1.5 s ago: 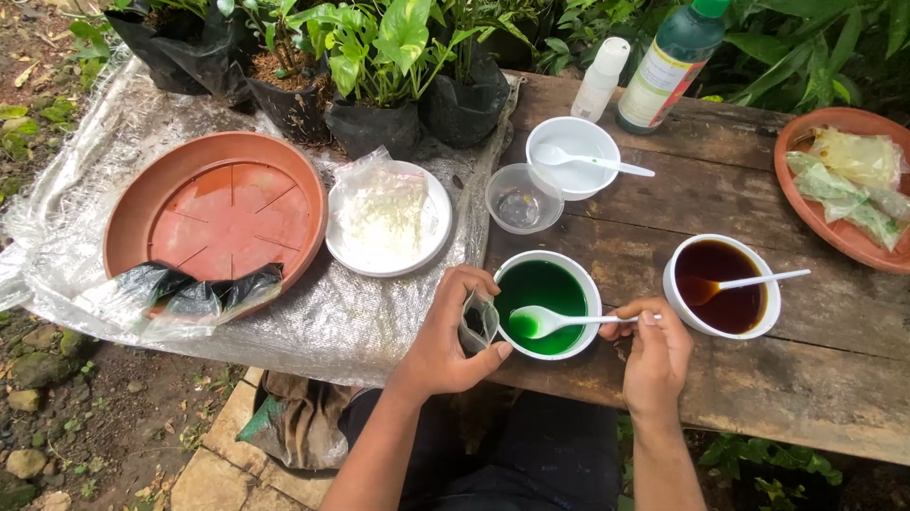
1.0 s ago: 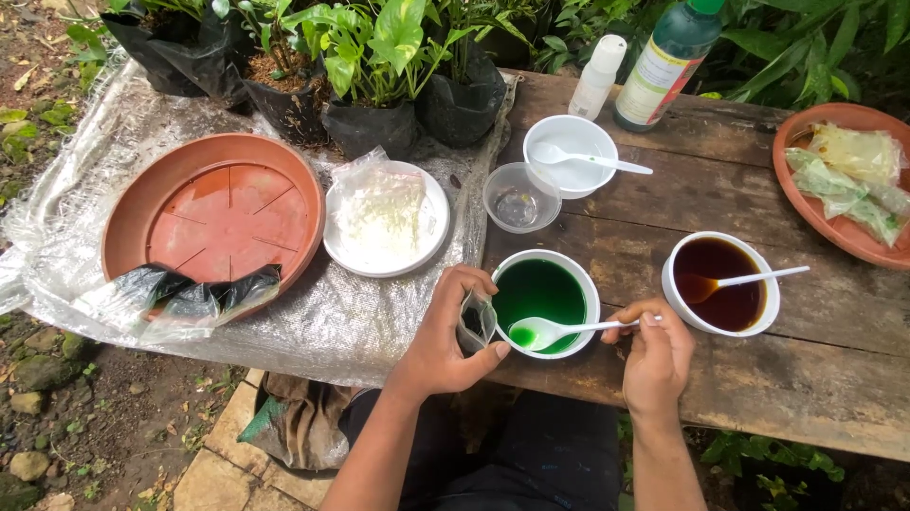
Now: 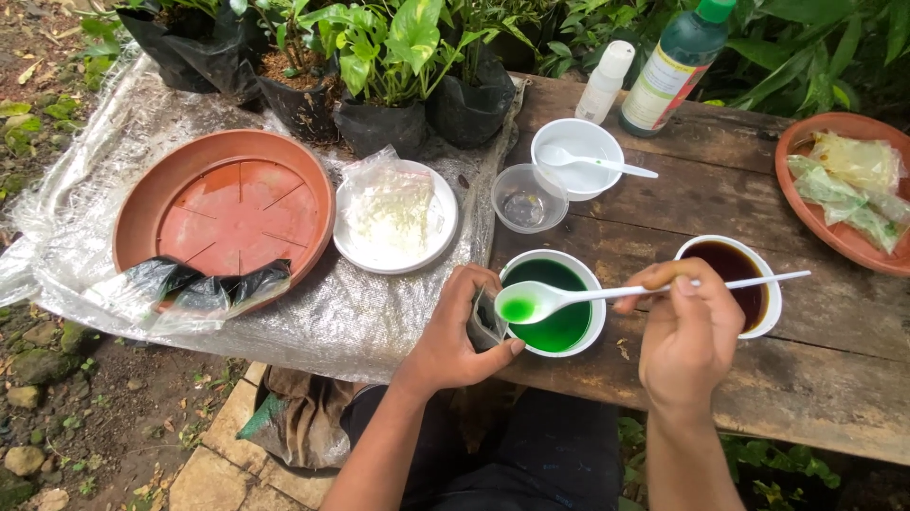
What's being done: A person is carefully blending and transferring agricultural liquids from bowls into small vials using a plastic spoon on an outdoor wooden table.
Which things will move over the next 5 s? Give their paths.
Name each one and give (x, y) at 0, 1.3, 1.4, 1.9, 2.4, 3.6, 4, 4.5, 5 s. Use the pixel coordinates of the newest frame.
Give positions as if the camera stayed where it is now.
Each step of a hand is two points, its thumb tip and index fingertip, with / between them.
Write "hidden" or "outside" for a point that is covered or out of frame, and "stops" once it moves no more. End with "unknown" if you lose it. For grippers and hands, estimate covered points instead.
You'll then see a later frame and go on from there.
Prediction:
white plastic spoon: (577, 297) (573, 284) (598, 277) (577, 290) (573, 290) (575, 328) (593, 310) (567, 305) (557, 320)
right hand: (679, 282)/(646, 291) (636, 276)/(604, 285) (693, 259)/(657, 264) (645, 310)/(618, 297) (635, 308)/(609, 295) (648, 324)/(622, 322) (675, 313)/(649, 310) (666, 334)/(633, 320) (649, 362)/(613, 347)

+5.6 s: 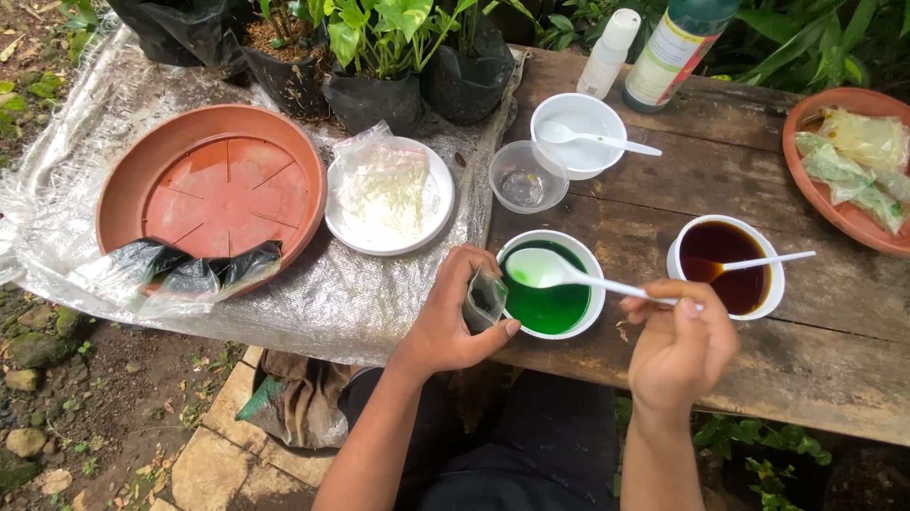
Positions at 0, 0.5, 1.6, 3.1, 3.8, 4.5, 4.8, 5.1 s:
white plastic spoon: (587, 280) (583, 287) (582, 286) (543, 322) (580, 279) stops
right hand: (682, 305)/(649, 298) (661, 298)/(633, 288) (654, 293)/(625, 287) (622, 385)/(587, 364) (667, 292)/(639, 283) (654, 289)/(624, 284) stops

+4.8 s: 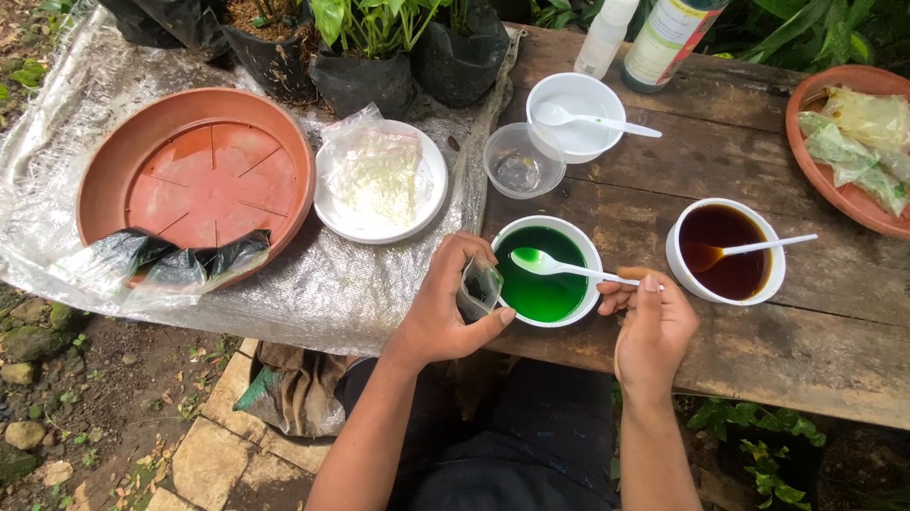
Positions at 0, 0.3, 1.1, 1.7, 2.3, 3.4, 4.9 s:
white plastic spoon: (573, 268) (574, 267) (581, 262) (556, 291) (547, 294) (573, 274) (577, 261)
right hand: (651, 275)/(621, 270) (652, 275)/(621, 270) (661, 283)/(630, 272) (651, 347)/(616, 327) (636, 341)/(602, 321) (660, 271)/(624, 271) (657, 270)/(622, 265)

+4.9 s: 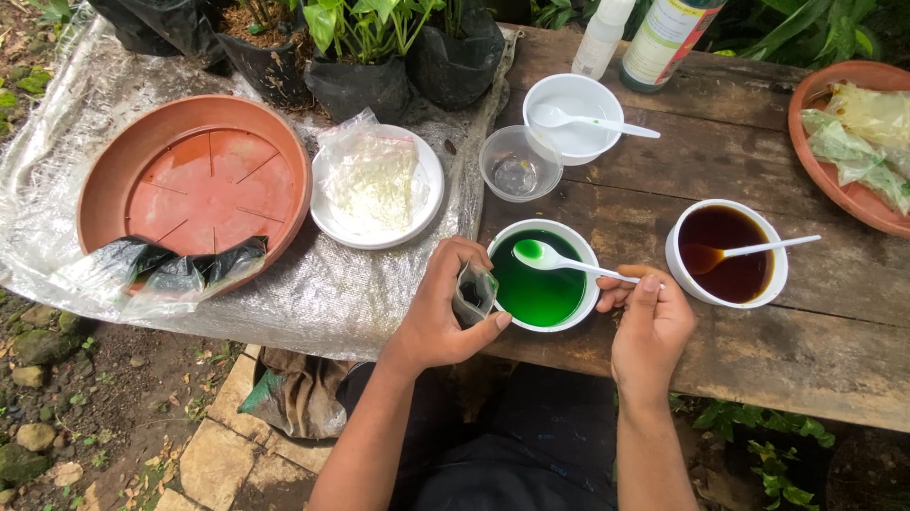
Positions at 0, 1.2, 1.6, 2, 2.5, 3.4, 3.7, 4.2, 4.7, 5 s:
white plastic spoon: (574, 264) (549, 294) (550, 246) (577, 235) (575, 232) (575, 230) (589, 217) (569, 193) (552, 216) (560, 202)
small clear plastic pouch: (473, 294) (472, 293) (476, 295) (473, 247) (480, 196) (490, 215) (494, 218) (494, 224) (490, 221) (491, 217)
left hand: (510, 316)/(479, 279) (509, 307)/(486, 274) (512, 308)/(485, 275) (514, 277)/(484, 241) (512, 207)/(492, 182) (523, 253)/(497, 203) (528, 260)/(497, 207) (529, 263)/(498, 203) (525, 250)/(495, 200) (525, 249)/(496, 201)
right hand: (655, 274)/(620, 268) (641, 332)/(603, 315) (647, 196)/(597, 213) (635, 154)/(611, 171) (616, 162)/(585, 175) (630, 159)/(598, 161) (666, 145)/(636, 145) (661, 160)/(623, 164) (626, 250)/(594, 231) (645, 205)/(616, 197)

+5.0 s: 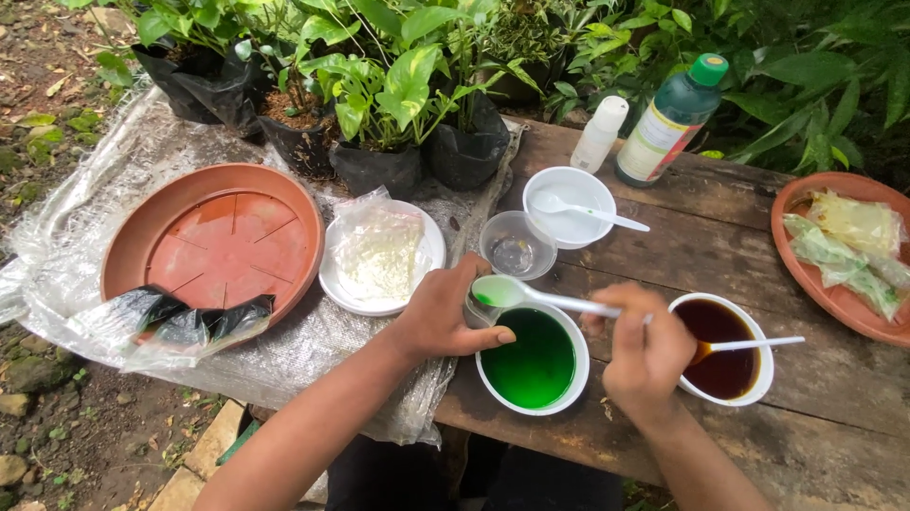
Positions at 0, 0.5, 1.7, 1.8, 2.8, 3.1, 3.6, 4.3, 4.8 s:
white plastic spoon: (546, 298) (566, 321) (562, 319) (562, 317) (559, 320) (560, 321) (564, 323) (620, 295) (597, 280)
small clear plastic pouch: (483, 302) (481, 298) (511, 260) (509, 259) (506, 253) (506, 257) (509, 257) (522, 270) (520, 287)
left hand: (512, 337)/(489, 285) (512, 338)/(486, 285) (542, 294)/(512, 248) (541, 294)/(512, 246) (544, 291)/(512, 248) (544, 298)/(511, 249) (542, 297)/(511, 251) (554, 311)/(527, 258) (556, 317)/(532, 263)
right hand: (623, 310)/(599, 298) (618, 262)/(598, 261) (584, 270)/(579, 288) (568, 284)/(575, 284) (577, 281)/(566, 276) (581, 279)/(568, 276) (585, 279)/(571, 276) (670, 256)/(660, 251) (656, 264)/(650, 262)

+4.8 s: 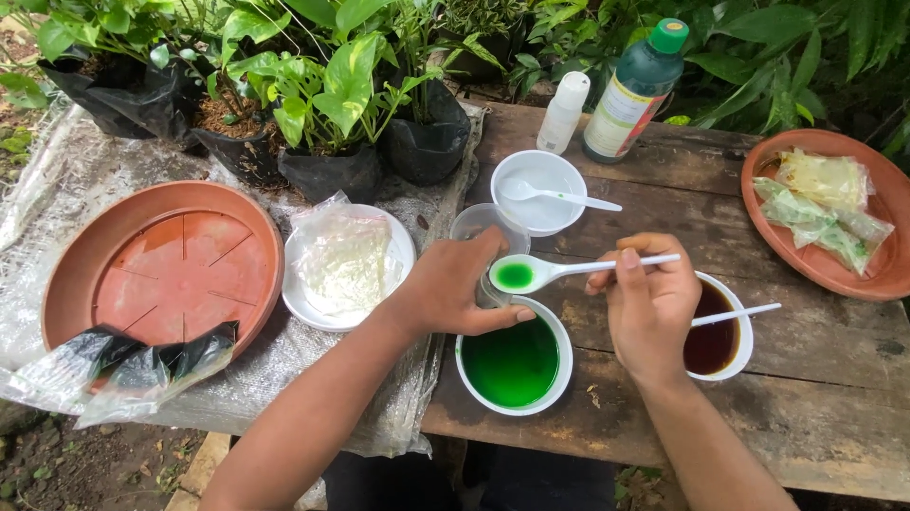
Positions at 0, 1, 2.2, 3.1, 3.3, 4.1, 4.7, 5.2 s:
white plastic spoon: (570, 270) (575, 290) (542, 315) (597, 289) (589, 270) (542, 313) (598, 262) (549, 317)
small clear plastic pouch: (492, 285) (469, 257) (473, 258) (488, 269) (490, 273) (494, 280) (481, 262) (477, 260)
left hand: (531, 314)/(503, 259) (510, 289)/(474, 243) (513, 291)/(474, 248) (526, 303)/(491, 252) (527, 307)/(493, 256) (527, 309)/(495, 262) (516, 293)/(485, 253) (512, 290)/(478, 253)
right hand: (628, 249)/(622, 246) (622, 253)/(616, 239) (564, 270)/(543, 273) (654, 247)/(643, 240) (655, 245)/(645, 240) (574, 361)/(565, 340) (662, 247)/(655, 235) (572, 269)/(554, 264)

